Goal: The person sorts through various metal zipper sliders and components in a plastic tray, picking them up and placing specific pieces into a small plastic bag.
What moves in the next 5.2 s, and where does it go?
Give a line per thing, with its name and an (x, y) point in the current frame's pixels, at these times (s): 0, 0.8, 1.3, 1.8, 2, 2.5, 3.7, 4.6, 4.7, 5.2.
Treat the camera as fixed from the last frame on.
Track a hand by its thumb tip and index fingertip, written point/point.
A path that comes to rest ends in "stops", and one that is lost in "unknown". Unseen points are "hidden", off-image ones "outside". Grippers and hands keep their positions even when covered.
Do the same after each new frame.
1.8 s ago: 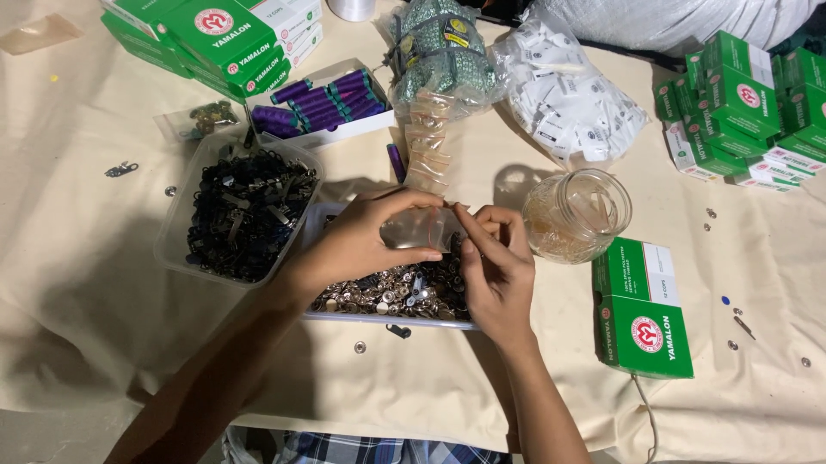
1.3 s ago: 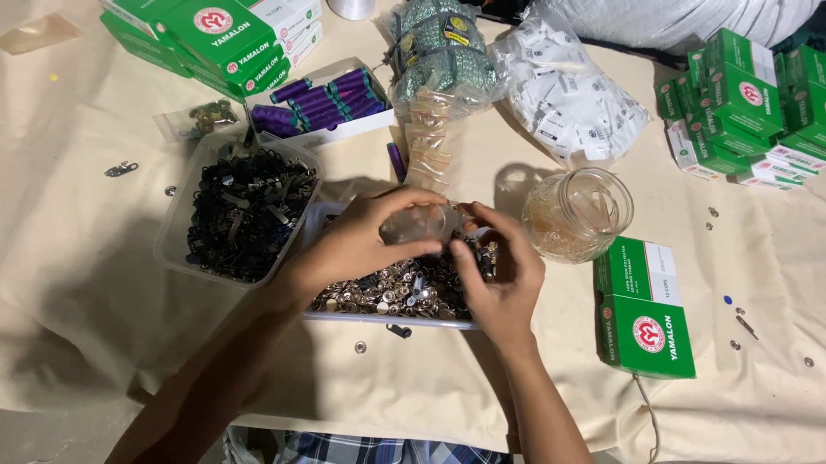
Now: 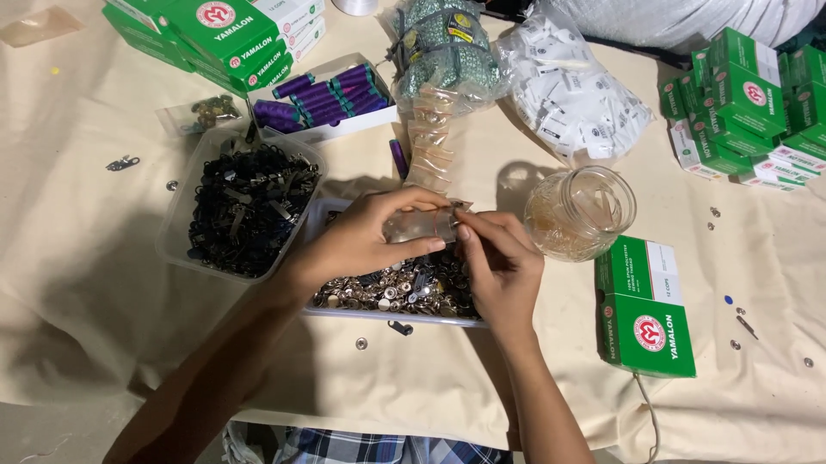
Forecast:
small clear plastic zip bag: (421, 226) (394, 177) (391, 176) (407, 194) (412, 198) (411, 214) (392, 185) (412, 209) (416, 218) (387, 174)
small metal snap piece: hidden hidden hidden (433, 224) (433, 225) (450, 213) hidden hidden hidden hidden
left hand: (440, 242)/(450, 200) (398, 174)/(415, 161) (396, 173)/(414, 165) (417, 191)/(430, 176) (422, 200)/(434, 189) (434, 228)/(442, 189) (405, 187)/(415, 157) (438, 229)/(441, 182) (443, 246)/(444, 191) (360, 150)/(405, 142)
right hand: (459, 227)/(457, 213) (402, 256)/(378, 243) (394, 248)/(386, 250) (434, 230)/(429, 214) (435, 230)/(435, 213) (450, 220)/(449, 205) (411, 269)/(407, 255) (466, 220)/(470, 210) (465, 223)/(474, 211) (410, 240)/(409, 232)

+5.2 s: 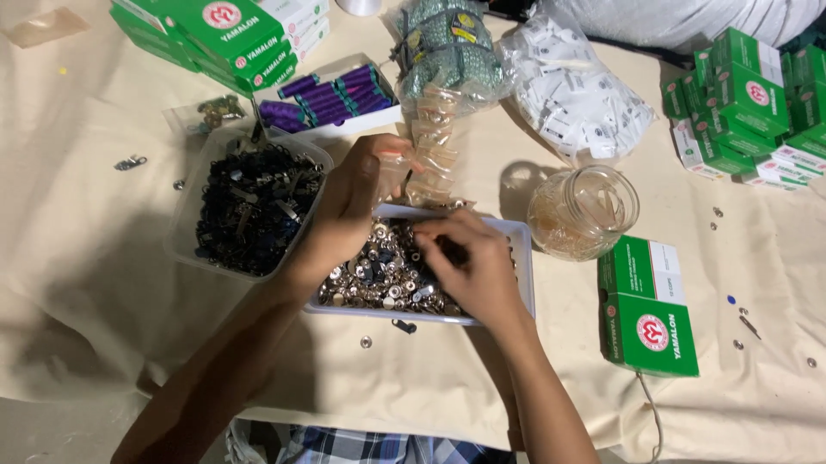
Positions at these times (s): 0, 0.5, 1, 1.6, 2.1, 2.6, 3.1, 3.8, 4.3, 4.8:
small clear plastic zip bag: (392, 174) (387, 170) (387, 173) (388, 172) (387, 172) (386, 174) (420, 221) (419, 224) (421, 212) (420, 206)
small metal snap piece: hidden hidden hidden hidden hidden (376, 216) (459, 215) hidden hidden hidden
left hand: (366, 149)/(410, 142) (359, 149)/(397, 142) (360, 149)/(394, 142) (361, 151)/(395, 144) (359, 151)/(396, 144) (357, 154)/(394, 144) (446, 242)/(451, 194) (446, 259)/(451, 199) (440, 216)/(449, 193) (421, 206)/(445, 196)
right hand: (415, 239)/(414, 231) (391, 240)/(390, 239) (385, 239)/(379, 233) (387, 239)/(374, 234) (384, 240)/(371, 234) (383, 224)/(374, 225) (465, 217)/(461, 206) (461, 226)/(452, 213) (476, 221)/(468, 209) (448, 278)/(444, 266)

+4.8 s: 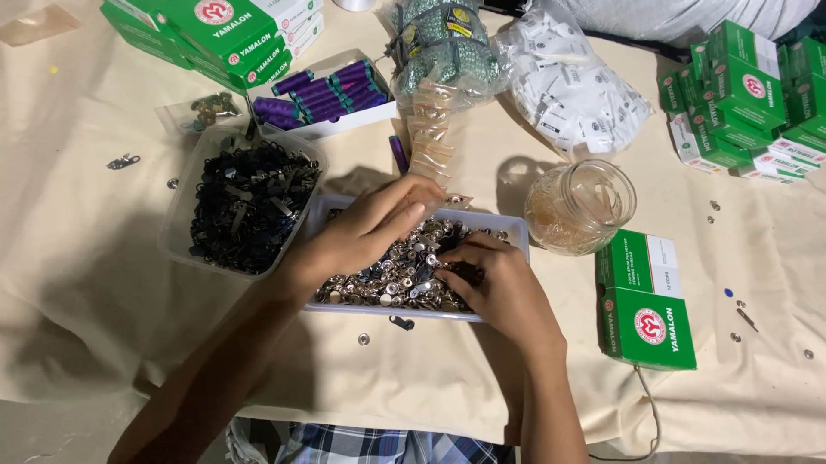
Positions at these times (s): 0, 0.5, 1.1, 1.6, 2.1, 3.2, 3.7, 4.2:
small clear plastic zip bag: (416, 201) (424, 246) (421, 226) (424, 227) (425, 228) (423, 234) (420, 213) (406, 202)
left hand: (417, 201)/(441, 192) (447, 273)/(458, 222) (442, 240)/(454, 208) (442, 240)/(452, 210) (442, 245)/(454, 211) (447, 260)/(455, 217) (428, 218)/(441, 219) (423, 199)/(426, 202)
right hand: (445, 274)/(441, 262) (458, 251)/(463, 243) (456, 269)/(453, 258) (455, 264)/(444, 258) (445, 268)/(443, 261) (491, 240)/(490, 230) (463, 274)/(462, 261) (426, 258)/(406, 245)

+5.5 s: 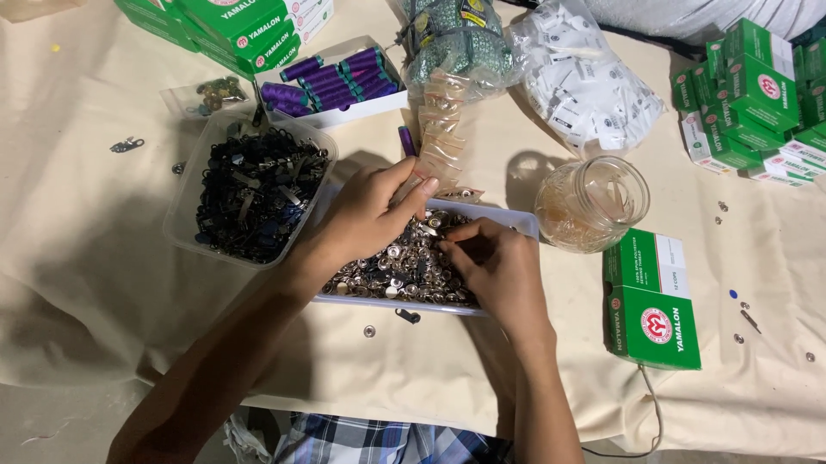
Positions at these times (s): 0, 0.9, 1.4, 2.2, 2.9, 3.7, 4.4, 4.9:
small clear plastic zip bag: (413, 184) (428, 211) (433, 235) (423, 197) (428, 205) (424, 231) (418, 224) (418, 223)
left hand: (430, 181)/(425, 196) (456, 222)/(455, 193) (450, 269)/(459, 211) (443, 217)/(449, 173) (443, 223)/(450, 183) (449, 259)/(451, 221) (446, 236)/(454, 221) (445, 234)/(455, 221)
right hand: (448, 246)/(449, 237) (473, 224)/(473, 217) (473, 237)/(463, 223) (435, 271)/(423, 249) (452, 252)/(433, 243) (450, 249)/(451, 233) stops

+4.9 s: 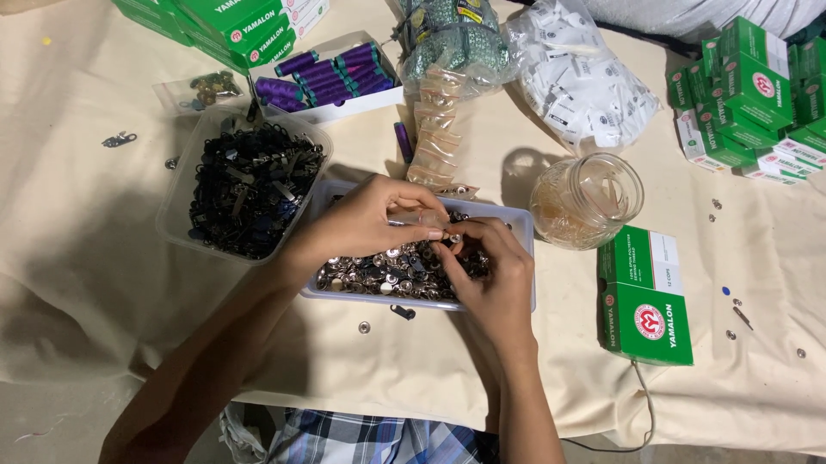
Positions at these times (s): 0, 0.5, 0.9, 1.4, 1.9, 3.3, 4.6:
round silver snap piece: (453, 238) (456, 244) (475, 233) hidden hidden hidden hidden
left hand: (441, 231)/(451, 217) (439, 231)/(448, 222) (438, 222)/(446, 202) (436, 220)/(444, 200) (439, 228)/(449, 205) (449, 250)/(450, 206) (446, 267)/(451, 215)
right hand: (440, 245)/(451, 231) (438, 247)/(450, 237) (466, 235)/(473, 221) (432, 262)/(429, 247) (456, 252)/(455, 235) (460, 231)/(443, 222) (456, 233)/(446, 212)

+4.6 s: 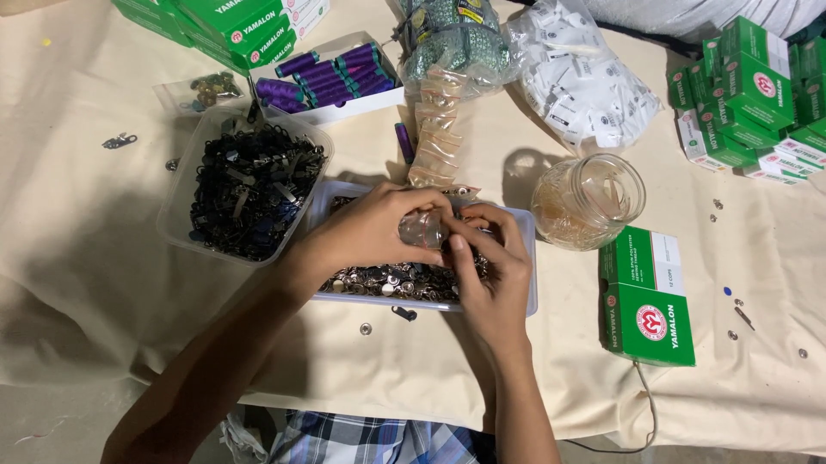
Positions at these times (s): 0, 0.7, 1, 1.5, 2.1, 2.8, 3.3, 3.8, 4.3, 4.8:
small clear plastic zip bag: (423, 229) (415, 202) (426, 208) (429, 234) (423, 201) (427, 207) (427, 214) (429, 215) (429, 223) (429, 245)
small metal snap piece: hidden hidden (447, 255) (462, 230) hidden hidden hidden hidden hidden hidden
small metal snap piece: hidden hidden hidden hidden hidden hidden (446, 256) (465, 249) (489, 230) hidden
left hand: (447, 268)/(452, 216) (442, 225)/(432, 181) (446, 236)/(452, 189) (449, 270)/(455, 222) (447, 223)/(451, 189) (452, 224)/(456, 188) (451, 235)/(455, 193) (452, 239)/(456, 196) (454, 248)/(461, 197) (449, 279)/(456, 236)
right hand: (457, 234)/(447, 213) (451, 288)/(442, 274) (453, 264)/(444, 255) (466, 239)/(471, 225) (457, 271)/(448, 252) (444, 268)/(441, 259) (448, 264)/(451, 257) (464, 254)/(461, 238) (492, 240)/(494, 209) (458, 252)/(457, 242)

